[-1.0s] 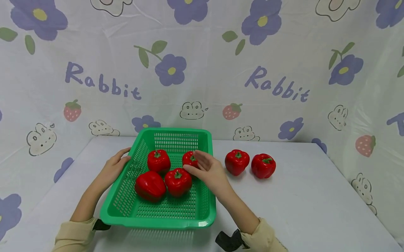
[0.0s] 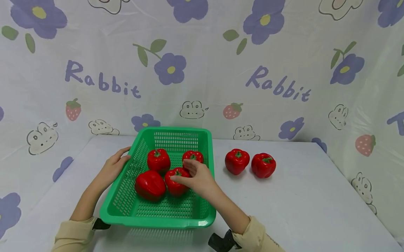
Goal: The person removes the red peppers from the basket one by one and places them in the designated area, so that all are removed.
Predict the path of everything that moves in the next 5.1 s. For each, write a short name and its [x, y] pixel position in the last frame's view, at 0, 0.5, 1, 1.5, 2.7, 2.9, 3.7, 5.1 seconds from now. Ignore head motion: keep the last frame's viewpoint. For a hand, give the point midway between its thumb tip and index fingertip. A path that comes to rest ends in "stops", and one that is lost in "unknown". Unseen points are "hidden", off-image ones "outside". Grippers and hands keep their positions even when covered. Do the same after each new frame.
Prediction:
red bell pepper: [177, 182] [177, 182] [177, 182] [177, 181] [176, 179] [177, 178] [186, 165] [243, 146]
right hand: [185, 163] [184, 166] [184, 171] [184, 171] [183, 170] [183, 169] [194, 157] [249, 142]

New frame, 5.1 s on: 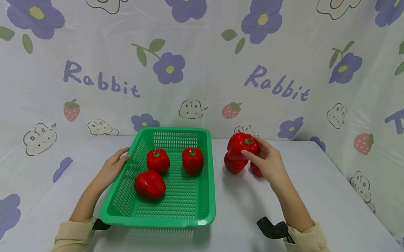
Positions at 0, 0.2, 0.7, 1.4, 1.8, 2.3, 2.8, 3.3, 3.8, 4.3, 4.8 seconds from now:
red bell pepper: [242, 146] [251, 147] [276, 147] [293, 159] [292, 165] [291, 166] [288, 164] stops
right hand: [248, 142] [257, 142] [280, 142] [296, 153] [293, 160] [293, 160] [289, 159] [290, 158] [288, 150] [268, 143] [243, 143]

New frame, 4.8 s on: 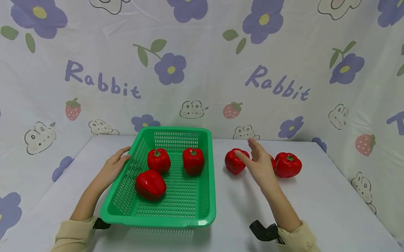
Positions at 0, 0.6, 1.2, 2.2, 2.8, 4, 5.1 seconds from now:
right hand: [244, 143] [218, 144] [197, 138] [166, 143] [157, 157] [156, 166] [162, 178]

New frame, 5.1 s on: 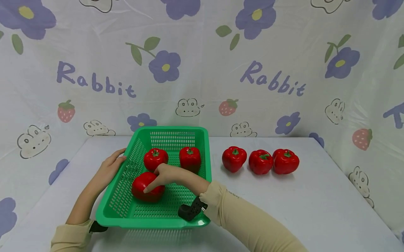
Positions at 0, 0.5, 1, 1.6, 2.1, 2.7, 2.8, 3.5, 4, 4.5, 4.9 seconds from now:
red bell pepper: [148, 187] [148, 188] [142, 181] [145, 167] [164, 160] [206, 154] [212, 154] [232, 171] [233, 178] [235, 181] [239, 182]
right hand: [159, 179] [159, 180] [154, 173] [160, 160] [179, 156] [216, 154] [222, 155] [239, 169] [241, 174] [241, 177] [246, 179]

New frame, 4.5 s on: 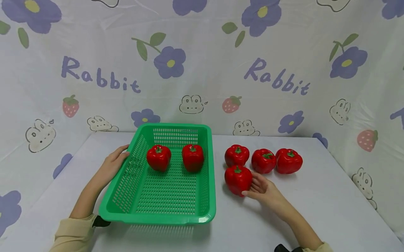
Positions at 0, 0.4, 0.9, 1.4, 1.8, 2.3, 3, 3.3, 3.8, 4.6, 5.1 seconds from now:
right hand: [244, 176] [248, 178] [251, 176] [252, 157] [240, 145] [218, 134] [193, 121] [184, 121] [167, 130] [164, 142] [166, 147]

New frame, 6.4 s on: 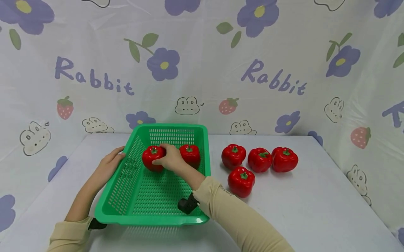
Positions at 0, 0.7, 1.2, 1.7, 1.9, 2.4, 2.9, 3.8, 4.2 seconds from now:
red bell pepper: [153, 158] [151, 148] [154, 139] [171, 134] [182, 139] [226, 148] [261, 159] [273, 176] [272, 182]
right hand: [164, 150] [163, 141] [167, 133] [184, 131] [194, 135] [233, 145] [266, 154] [276, 169] [274, 174]

